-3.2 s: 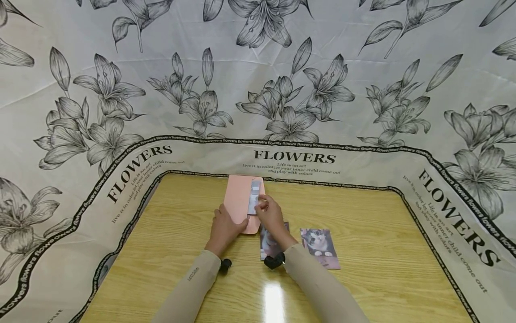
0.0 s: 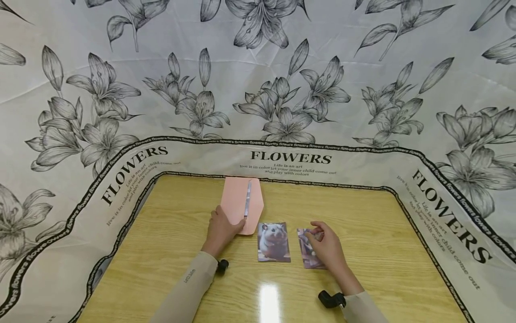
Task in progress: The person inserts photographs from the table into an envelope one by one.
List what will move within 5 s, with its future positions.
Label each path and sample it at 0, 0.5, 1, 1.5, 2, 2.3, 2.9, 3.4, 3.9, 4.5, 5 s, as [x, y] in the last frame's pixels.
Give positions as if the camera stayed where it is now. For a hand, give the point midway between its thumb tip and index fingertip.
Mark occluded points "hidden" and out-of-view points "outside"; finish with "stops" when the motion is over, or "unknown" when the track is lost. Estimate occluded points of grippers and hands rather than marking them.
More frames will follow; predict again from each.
gray and white animal photograph: [310, 249] [310, 249] [316, 249] [316, 249] [316, 249] [314, 248] [313, 229] [298, 214] [281, 205] [270, 199] [262, 199]
right hand: [316, 227] [331, 241] [331, 252] [331, 254] [332, 251] [334, 249] [332, 228] [318, 215] [301, 207] [289, 200] [282, 198]

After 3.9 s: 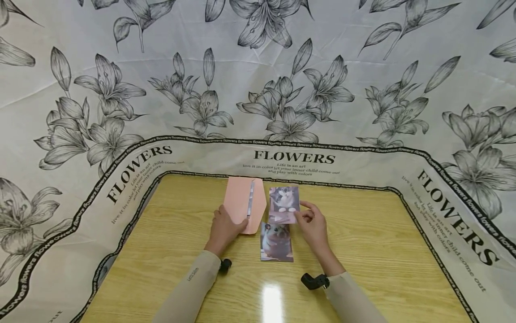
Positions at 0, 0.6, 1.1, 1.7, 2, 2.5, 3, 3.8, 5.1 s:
gray and white animal photograph: [284, 205] [272, 198] [265, 198] [259, 197] [258, 197] [256, 197] [255, 199] [253, 199] [251, 200]
right hand: [304, 206] [292, 200] [285, 198] [277, 198] [274, 200] [271, 200] [268, 202] [263, 201] [266, 204]

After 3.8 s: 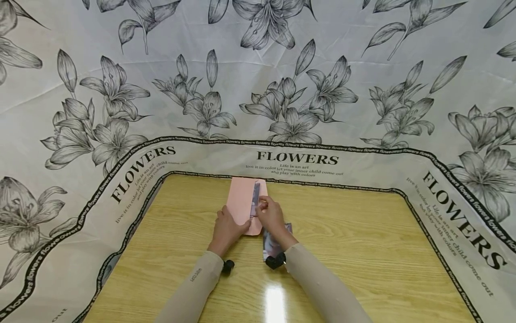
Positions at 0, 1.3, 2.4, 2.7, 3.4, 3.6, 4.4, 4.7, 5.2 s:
right hand: [266, 202] [268, 205] [293, 228] [299, 236] [298, 247] stops

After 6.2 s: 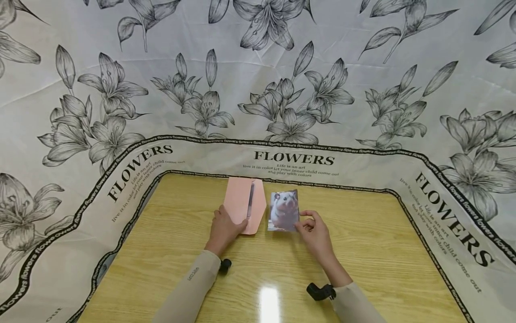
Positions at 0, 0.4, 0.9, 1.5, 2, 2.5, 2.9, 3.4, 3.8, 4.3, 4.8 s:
white hamster photograph: [284, 211] [275, 203] [269, 200] [262, 199] [257, 199] [255, 199] [253, 199] stops
right hand: [304, 219] [295, 210] [288, 206] [281, 205] [275, 204] [269, 203] [266, 204] [262, 205] stops

